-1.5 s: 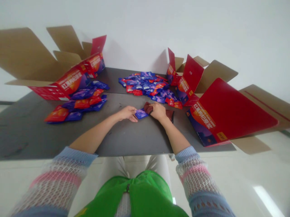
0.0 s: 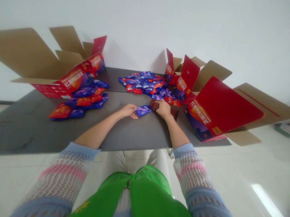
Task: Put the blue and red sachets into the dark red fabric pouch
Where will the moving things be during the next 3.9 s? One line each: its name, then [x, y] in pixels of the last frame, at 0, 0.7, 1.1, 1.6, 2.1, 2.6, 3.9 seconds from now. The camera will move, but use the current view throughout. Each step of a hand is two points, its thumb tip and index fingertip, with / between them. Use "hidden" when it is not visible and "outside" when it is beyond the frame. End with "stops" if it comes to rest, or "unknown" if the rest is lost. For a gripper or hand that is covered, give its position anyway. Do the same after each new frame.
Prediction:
dark red fabric pouch: [160, 108] [154, 109] [154, 107] [145, 112] [159, 109] [150, 109] [150, 109]
right hand: [155, 105]/[154, 104] [148, 109]/[146, 106] [149, 108]/[147, 103] [144, 115]/[137, 110] [154, 106]/[153, 103] [148, 110]/[142, 106] [148, 108]/[142, 106]

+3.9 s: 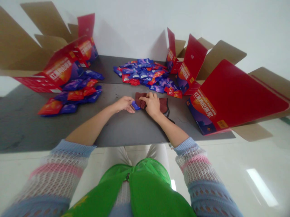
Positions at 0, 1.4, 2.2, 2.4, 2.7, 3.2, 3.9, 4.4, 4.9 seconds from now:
blue and purple sachet: [136, 106] [140, 103] [146, 101] [145, 105] [145, 110] [142, 104] [138, 105] stops
dark red fabric pouch: [149, 102] [158, 99] [165, 92] [154, 96] [150, 101] [161, 97] [151, 96] stops
left hand: [134, 102]/[136, 104] [138, 105]/[136, 102] [138, 104]/[140, 106] [141, 108]/[142, 110] [140, 110]/[141, 111] [139, 113]/[139, 113] [140, 117]/[140, 118] [140, 121]/[140, 121] [138, 120]/[138, 119]
right hand: [146, 101]/[140, 98] [157, 97]/[150, 95] [162, 92]/[160, 85] [153, 98]/[147, 93] [147, 102]/[140, 101] [160, 97]/[154, 95] [150, 98]/[145, 94] stops

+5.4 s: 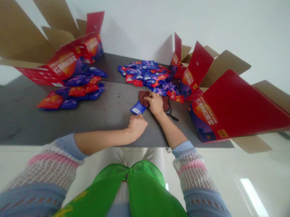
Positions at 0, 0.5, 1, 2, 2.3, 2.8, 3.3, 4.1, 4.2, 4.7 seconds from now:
blue and purple sachet: [139, 108] [139, 106] [133, 110] [137, 108] [140, 106] [140, 106] [139, 105] [138, 107] [139, 106] [134, 110]
dark red fabric pouch: [151, 100] [153, 97] [143, 103] [149, 102] [161, 101] [142, 105] [159, 98] [152, 100] [151, 100] [143, 103]
right hand: [148, 100]/[144, 99] [152, 100]/[147, 95] [143, 105]/[137, 105] [148, 102]/[143, 104] [160, 98]/[155, 97] [145, 107]/[135, 107] [160, 101]/[153, 93] [154, 101]/[146, 97] [155, 100]/[146, 96] [143, 105]/[136, 103]

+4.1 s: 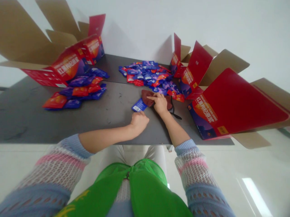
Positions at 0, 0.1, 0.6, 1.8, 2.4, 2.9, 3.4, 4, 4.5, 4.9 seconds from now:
dark red fabric pouch: [153, 99] [152, 100] [144, 102] [158, 99] [146, 103] [155, 99] [152, 100] [143, 104] [159, 98] [146, 100]
right hand: [155, 100]/[147, 97] [156, 100]/[147, 96] [144, 104]/[138, 103] [159, 100]/[152, 96] [150, 105]/[140, 103] [157, 101]/[148, 96] [153, 101]/[146, 99] [144, 106]/[137, 106] [158, 98]/[151, 95] [149, 103]/[140, 100]

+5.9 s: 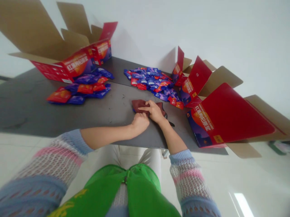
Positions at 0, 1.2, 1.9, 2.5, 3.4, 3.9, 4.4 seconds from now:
blue and purple sachet: hidden [137, 111] [140, 109] [142, 107] [142, 108] [136, 111] [142, 107]
dark red fabric pouch: [145, 107] [147, 106] [152, 105] [159, 104] [159, 104] [147, 107] [156, 102]
right hand: [148, 110]/[140, 108] [149, 108]/[141, 106] [155, 107]/[147, 102] [160, 105]/[154, 100] [159, 104]/[153, 101] [150, 110]/[141, 107] [158, 105]/[152, 97]

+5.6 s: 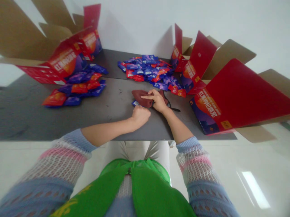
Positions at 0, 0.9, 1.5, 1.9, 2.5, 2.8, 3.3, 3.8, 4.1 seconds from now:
blue and purple sachet: [135, 104] [142, 97] [133, 99] [140, 99] [137, 101] [140, 100] [138, 101] [140, 100] [141, 100]
dark red fabric pouch: [146, 99] [157, 93] [146, 96] [160, 95] [150, 98] [161, 96] [149, 96] [153, 95] [158, 94]
left hand: [145, 113]/[144, 114] [144, 103]/[138, 102] [136, 95]/[135, 96] [136, 97]/[140, 97] [137, 99]/[141, 99] [136, 98]/[141, 96] [137, 98]/[141, 98] stops
right hand: [149, 101]/[142, 99] [158, 95]/[152, 87] [148, 99]/[140, 96] [160, 93]/[155, 91] [150, 97]/[144, 98] [160, 94]/[155, 94] [152, 95]/[145, 93] [153, 97]/[147, 95] [157, 93]/[153, 94]

